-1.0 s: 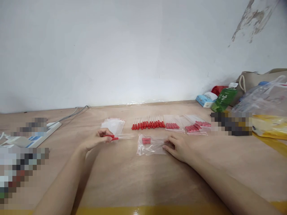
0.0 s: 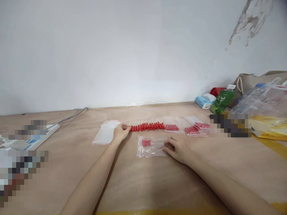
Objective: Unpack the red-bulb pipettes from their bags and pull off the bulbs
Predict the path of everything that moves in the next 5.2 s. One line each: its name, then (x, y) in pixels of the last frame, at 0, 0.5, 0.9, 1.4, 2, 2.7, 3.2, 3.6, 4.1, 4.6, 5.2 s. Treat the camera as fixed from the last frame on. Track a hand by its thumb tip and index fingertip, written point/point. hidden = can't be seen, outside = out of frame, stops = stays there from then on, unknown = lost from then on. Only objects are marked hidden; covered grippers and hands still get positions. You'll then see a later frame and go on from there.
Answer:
clear zip bag: (152, 147) (152, 147) (152, 147) (153, 148) (153, 148) (152, 149) (152, 149) (152, 151) (148, 149) (130, 141) (109, 132)
clear zip bag: (173, 124) (173, 124) (173, 124) (173, 124) (173, 124) (173, 124) (173, 124) (173, 124) (173, 123) (176, 129) (160, 144)
bunch of red-bulb pipettes: (151, 143) (151, 143) (151, 143) (151, 143) (144, 146) (125, 120) (132, 126) (133, 125) hidden hidden hidden
left hand: (130, 127)/(127, 127) (126, 127)/(125, 127) (134, 133)/(134, 135) (144, 148)/(145, 142) (143, 147)/(144, 148) (124, 122)/(124, 120) (135, 130)/(136, 125) (145, 155)/(150, 144) (143, 154)/(140, 148) unknown
right hand: (165, 148)/(165, 146) (165, 148)/(166, 146) (166, 148)/(166, 146) (165, 148)/(161, 142) (165, 149)/(161, 143) (165, 150)/(161, 144) (165, 150)/(161, 144) (165, 150)/(160, 144) (173, 134)/(171, 132) (176, 136)/(178, 139) (147, 152)/(153, 156)

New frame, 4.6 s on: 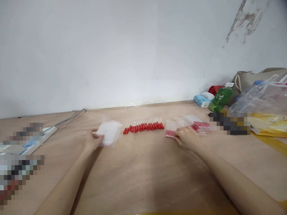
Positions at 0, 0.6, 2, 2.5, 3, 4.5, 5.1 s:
clear zip bag: (129, 142) (107, 133) stops
clear zip bag: (174, 129) (159, 145) (150, 144) (152, 144) (151, 146) (153, 146) (150, 149)
bunch of red-bulb pipettes: hidden hidden (148, 148) (150, 147) (150, 147) (147, 145) (111, 142)
right hand: (175, 136)/(177, 139) (146, 153)/(152, 157) (151, 139)/(150, 143) (161, 150)/(157, 143) stops

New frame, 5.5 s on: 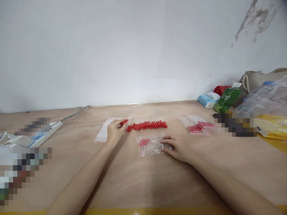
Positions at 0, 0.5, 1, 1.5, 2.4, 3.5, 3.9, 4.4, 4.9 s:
bunch of red-bulb pipettes: (126, 121) (128, 126) (128, 125) (130, 124) (131, 125) (131, 125) (131, 125) hidden hidden
bunch of red-bulb pipettes: (149, 141) (149, 141) (149, 141) (149, 141) (149, 143) (146, 145) (126, 140) (129, 117) (133, 123)
left hand: (126, 122)/(126, 120) (131, 128)/(132, 125) (132, 126)/(131, 123) (132, 126)/(132, 125) (143, 148)/(146, 145) (142, 149)/(142, 147) (123, 140)/(124, 138) (127, 120)/(130, 118) (135, 123)/(136, 122)

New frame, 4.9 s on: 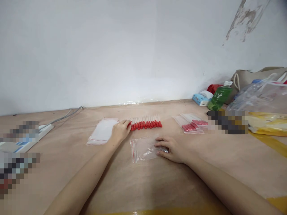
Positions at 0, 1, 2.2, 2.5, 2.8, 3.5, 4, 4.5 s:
clear zip bag: (146, 149) (146, 150) (106, 119) (106, 127) (105, 130) stops
clear zip bag: (196, 120) (196, 120) (196, 120) (194, 121) (193, 118) (143, 151) (141, 152) (140, 152)
left hand: (130, 124)/(131, 123) (127, 132)/(129, 124) (107, 127)/(103, 125) (103, 131)/(93, 124) (103, 129)/(97, 123) (140, 157)/(144, 142) (144, 144)/(150, 139) (150, 144)/(151, 145)
right hand: (159, 154)/(154, 145) (158, 154)/(154, 145) (197, 124)/(195, 120) (198, 124)/(195, 120) (203, 116)/(200, 112) (154, 149)/(151, 146) (149, 147)/(152, 141) (150, 145)/(154, 143)

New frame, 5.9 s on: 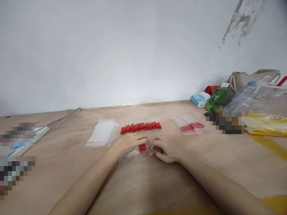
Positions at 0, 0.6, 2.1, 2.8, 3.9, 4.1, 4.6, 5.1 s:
bunch of red-bulb pipettes: (139, 147) (141, 148) (163, 123) (163, 123) (163, 123) (163, 123) hidden hidden
bunch of red-bulb pipettes: (139, 152) (139, 152) (139, 152) (145, 154) (165, 141) (178, 126) (165, 122) (165, 123)
left hand: (143, 142)/(148, 143) (136, 155)/(138, 144) (134, 152)/(137, 145) (139, 155)/(143, 147) (136, 155)/(139, 146) (134, 153)/(137, 146) (137, 156)/(140, 148) (137, 156)/(140, 147)
right hand: (155, 150)/(152, 151) (147, 157)/(147, 149) (167, 124)/(166, 122) (151, 161)/(152, 153) (172, 139)/(170, 138) (183, 124)/(180, 124) (166, 124)/(162, 122) (162, 128)/(163, 117)

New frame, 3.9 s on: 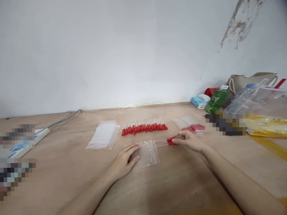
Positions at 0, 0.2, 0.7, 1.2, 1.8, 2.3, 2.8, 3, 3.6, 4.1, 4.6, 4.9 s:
clear zip bag: (143, 153) (142, 152) (142, 151) (141, 151) (139, 150) (137, 155) (106, 134) stops
clear zip bag: (195, 124) (195, 124) (195, 124) (195, 124) (195, 124) (193, 123) (197, 124) (196, 117) (149, 156) (146, 154) (142, 157) (141, 158)
bunch of red-bulb pipettes: (167, 142) (180, 128) (167, 124) stops
left hand: (138, 157)/(141, 148) (136, 155)/(138, 147) (139, 157)/(142, 149) (139, 158)/(142, 149) (149, 157)/(154, 144) (136, 147)/(132, 142) (100, 128)/(92, 125) (106, 123)/(93, 113) (144, 161)/(147, 144) (144, 152)/(147, 144) (150, 148)/(153, 148) (150, 148)/(150, 149)
right hand: (174, 140)/(172, 139) (184, 126)/(182, 125) (167, 125)/(164, 124) (163, 130)/(164, 119) (157, 169)/(150, 156) (197, 123)/(205, 124) (197, 126)/(204, 125) (199, 119)/(205, 116) (150, 150)/(152, 135) (153, 152)/(157, 136) (149, 155)/(153, 135) (149, 151)/(152, 140)

